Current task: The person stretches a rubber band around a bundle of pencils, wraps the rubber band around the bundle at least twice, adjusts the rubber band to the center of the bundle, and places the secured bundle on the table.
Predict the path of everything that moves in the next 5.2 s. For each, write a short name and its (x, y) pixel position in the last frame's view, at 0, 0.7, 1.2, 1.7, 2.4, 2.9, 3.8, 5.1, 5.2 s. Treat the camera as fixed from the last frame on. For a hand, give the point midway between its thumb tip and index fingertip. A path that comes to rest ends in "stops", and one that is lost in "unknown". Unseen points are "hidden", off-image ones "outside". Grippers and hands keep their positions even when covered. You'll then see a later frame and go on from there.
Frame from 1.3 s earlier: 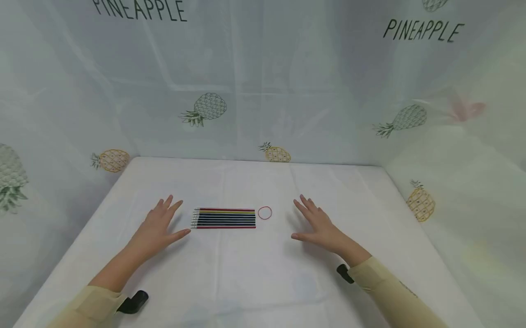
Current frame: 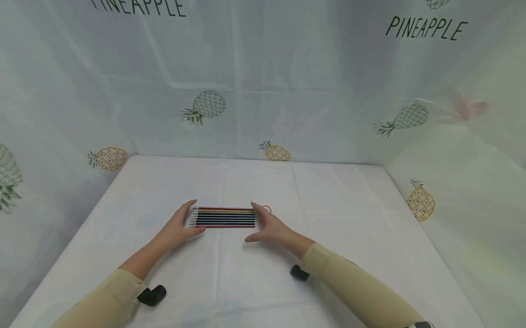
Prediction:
left hand: (199, 216) (201, 217) (203, 216) (203, 219) (207, 222) (208, 222) (208, 227) (210, 232) (210, 231)

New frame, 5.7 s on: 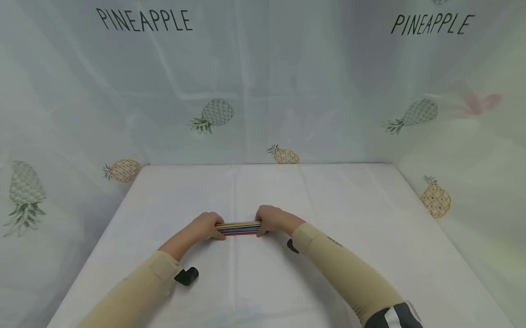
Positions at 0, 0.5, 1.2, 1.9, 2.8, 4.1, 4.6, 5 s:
bundle of colored pencils: (237, 229) (237, 228) (238, 226) (240, 219) (241, 214) (251, 205) stops
left hand: (223, 239) (223, 238) (223, 237) (225, 230) (228, 222) (232, 203) (234, 201) (237, 199)
right hand: (258, 236) (256, 235) (258, 234) (262, 229) (265, 223) (274, 208) (281, 193) (277, 201)

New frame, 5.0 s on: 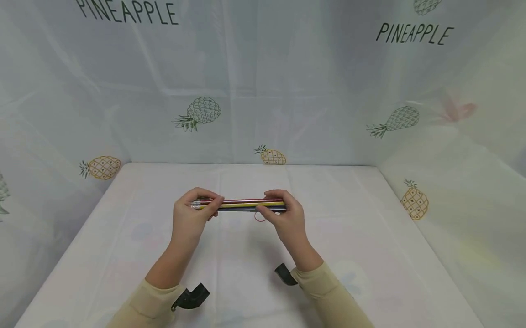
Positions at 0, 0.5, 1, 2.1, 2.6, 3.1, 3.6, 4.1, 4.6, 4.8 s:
bundle of colored pencils: (238, 206) (242, 208) (243, 208) (243, 211) (236, 211) (217, 211) (219, 210) (221, 212) stops
left hand: (221, 200) (227, 204) (231, 212) (229, 213) (221, 212) (205, 213) (206, 213) stops
right hand: (262, 203) (264, 206) (264, 207) (266, 192) (265, 204) (268, 216) (267, 225) (267, 224) stops

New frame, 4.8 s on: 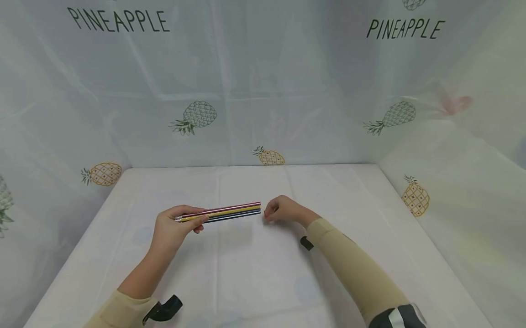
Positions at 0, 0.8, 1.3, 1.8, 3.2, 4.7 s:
red rubber band: (265, 216) (268, 211) (276, 210) (274, 208) (263, 208) (256, 205)
right hand: (267, 222) (266, 214) (276, 207) (267, 210) (256, 211) (253, 211)

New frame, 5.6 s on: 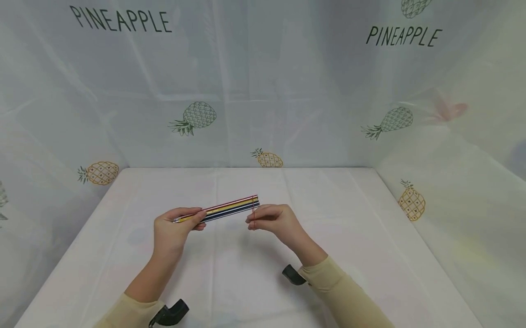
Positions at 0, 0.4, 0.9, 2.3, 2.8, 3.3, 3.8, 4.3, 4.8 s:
bundle of colored pencils: (216, 211) (221, 215) (216, 213) (220, 215) (224, 218) stops
red rubber band: (253, 211) (256, 213) (260, 209) (264, 207) (267, 210) (267, 204) (267, 208) (266, 208) (267, 213)
right hand: (249, 226) (254, 218) (269, 221) (264, 198) (264, 204) (265, 199) (266, 205) (266, 206) (268, 212)

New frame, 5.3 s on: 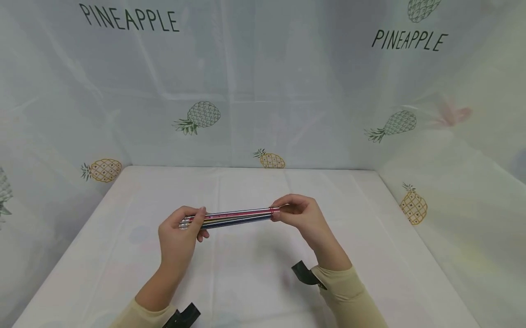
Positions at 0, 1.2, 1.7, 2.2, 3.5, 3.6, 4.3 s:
bundle of colored pencils: (231, 218) (241, 217) (244, 220) (247, 220) (246, 223) stops
red rubber band: (272, 214) (268, 217) (269, 218) (274, 216) (271, 222) (271, 222) (267, 225)
left hand: (205, 213) (216, 207) (226, 219) (231, 225) (231, 228) stops
right hand: (274, 214) (259, 219) (265, 219) (276, 220) (271, 226) (270, 227) (267, 230)

